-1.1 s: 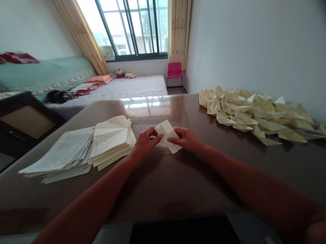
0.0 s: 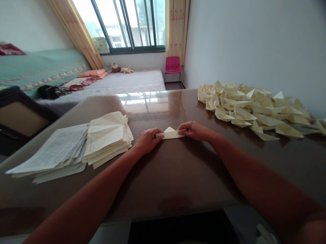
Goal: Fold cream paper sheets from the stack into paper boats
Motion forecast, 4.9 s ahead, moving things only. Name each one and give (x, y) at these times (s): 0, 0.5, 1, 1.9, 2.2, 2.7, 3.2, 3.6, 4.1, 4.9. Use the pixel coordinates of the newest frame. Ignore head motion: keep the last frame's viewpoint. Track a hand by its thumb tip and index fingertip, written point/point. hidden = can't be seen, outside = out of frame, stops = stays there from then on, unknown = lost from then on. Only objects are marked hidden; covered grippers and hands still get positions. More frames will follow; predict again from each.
folded cream paper sheet: (171, 134) (169, 135) (166, 136) (169, 140) (171, 138) (174, 137) (173, 136) (173, 137) (173, 135) (171, 135)
left hand: (162, 136)/(164, 134) (158, 139)/(164, 136) (158, 138)/(161, 130) (159, 141)/(162, 139) (163, 144)/(167, 140) (168, 146)/(171, 140) (168, 146)/(169, 142) (168, 146)/(168, 142) (165, 143)/(167, 143) (163, 136)/(163, 133)
right hand: (180, 133)/(178, 134) (183, 137)/(179, 136) (174, 143)/(162, 143) (173, 138)/(163, 135) (176, 134)/(171, 133) (183, 138)/(185, 135) (182, 136)/(183, 134) (183, 134)/(183, 135) (183, 140)/(184, 139) (180, 133)/(183, 135)

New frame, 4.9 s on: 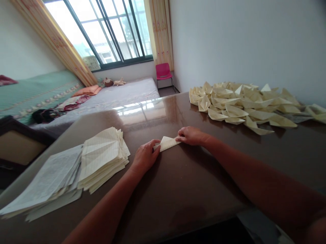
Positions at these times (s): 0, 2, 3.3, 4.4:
left hand: (159, 146)/(160, 143) (158, 154)/(162, 150) (158, 154)/(163, 150) (162, 144)/(162, 148)
right hand: (176, 140)/(181, 141) (182, 144)/(181, 146) (172, 145)/(168, 145) (168, 134)/(165, 125)

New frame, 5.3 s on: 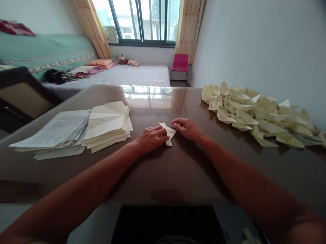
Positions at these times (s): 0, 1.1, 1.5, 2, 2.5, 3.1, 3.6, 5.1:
folded cream paper sheet: (168, 133) (170, 136) (171, 136) (170, 136) (171, 137) (160, 134) (160, 135) (162, 133)
left hand: (167, 139)/(168, 138) (170, 139)/(168, 139) (169, 139)/(170, 139) (170, 139)/(173, 137) (169, 139)/(170, 139) (150, 137)/(144, 136) (151, 138)/(147, 135) (149, 136)/(153, 136)
right hand: (173, 125)/(172, 125) (173, 135)/(175, 138) (174, 136)/(173, 136) (181, 136)/(171, 139) (177, 141)/(175, 143) (173, 139)/(170, 141) (173, 139)/(172, 141) (172, 138)/(174, 141)

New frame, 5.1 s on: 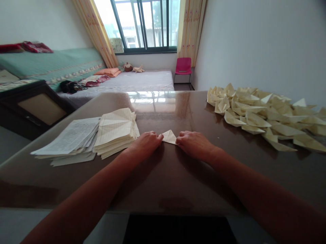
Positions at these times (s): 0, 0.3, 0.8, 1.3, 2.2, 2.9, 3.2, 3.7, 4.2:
folded cream paper sheet: (169, 138) (169, 137) (168, 137) (168, 136) (177, 136) (173, 139) (174, 139) (173, 138) (174, 142)
left hand: (156, 142)/(160, 141) (156, 144)/(159, 144) (156, 142)/(158, 142) (158, 141)/(160, 141) (168, 133)/(170, 122) (173, 134)/(173, 122) (172, 136)/(174, 123) (169, 136)/(173, 125) (165, 141)/(170, 138)
right hand: (179, 143)/(181, 146) (180, 145)/(178, 145) (175, 144)/(173, 144) (176, 142)/(173, 139) (177, 136)/(174, 135) (172, 141)/(168, 128) (174, 139)/(169, 125) (176, 136)/(172, 121) (180, 141)/(174, 130)

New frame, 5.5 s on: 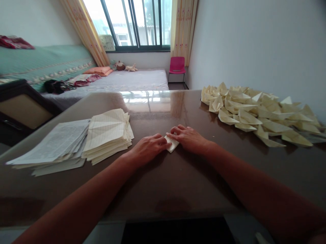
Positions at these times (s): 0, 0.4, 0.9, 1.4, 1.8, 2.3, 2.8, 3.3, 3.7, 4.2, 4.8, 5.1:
folded cream paper sheet: (172, 143) (172, 143) (169, 143) (170, 144) (170, 143) (170, 144) (169, 143) (169, 143) (169, 142) (171, 148) (168, 131) (165, 136)
left hand: (164, 149)/(171, 147) (166, 150)/(172, 148) (162, 146)/(163, 148) (165, 146)/(167, 146) (163, 140)/(165, 141) (163, 139)/(168, 134) (163, 143)/(163, 145) (159, 148)/(163, 147) (163, 145)/(161, 147) (165, 148)/(169, 132) (163, 134)/(159, 133) (163, 140)/(164, 137)
right hand: (175, 141)/(166, 137) (177, 140)/(167, 136) (180, 145)/(174, 146) (176, 148)/(172, 145) (174, 138)/(174, 142) (171, 137)/(173, 136) (172, 137)/(172, 138) (182, 147)/(179, 147) (172, 139)/(176, 138) (174, 146)/(175, 142) (167, 138)/(170, 133) (171, 138)/(169, 137)

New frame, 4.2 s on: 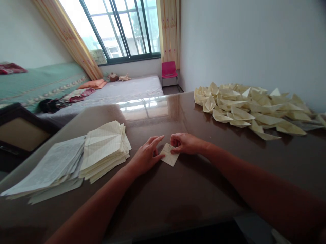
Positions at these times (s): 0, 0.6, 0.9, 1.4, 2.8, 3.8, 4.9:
folded cream paper sheet: (170, 155) (164, 138) (162, 143) (164, 146) (166, 146) (166, 146) (164, 142)
left hand: (164, 155)/(166, 138) (160, 142)/(156, 141) (161, 147)/(162, 144) (160, 150)/(160, 152) (159, 147)/(164, 143) (160, 155)/(166, 149) (162, 146)/(163, 141)
right hand: (173, 152)/(174, 148) (164, 146)/(167, 140) (168, 145)/(166, 144) (171, 148)/(169, 149) (175, 147)/(168, 144) (173, 151)/(173, 152) (166, 140)/(162, 139)

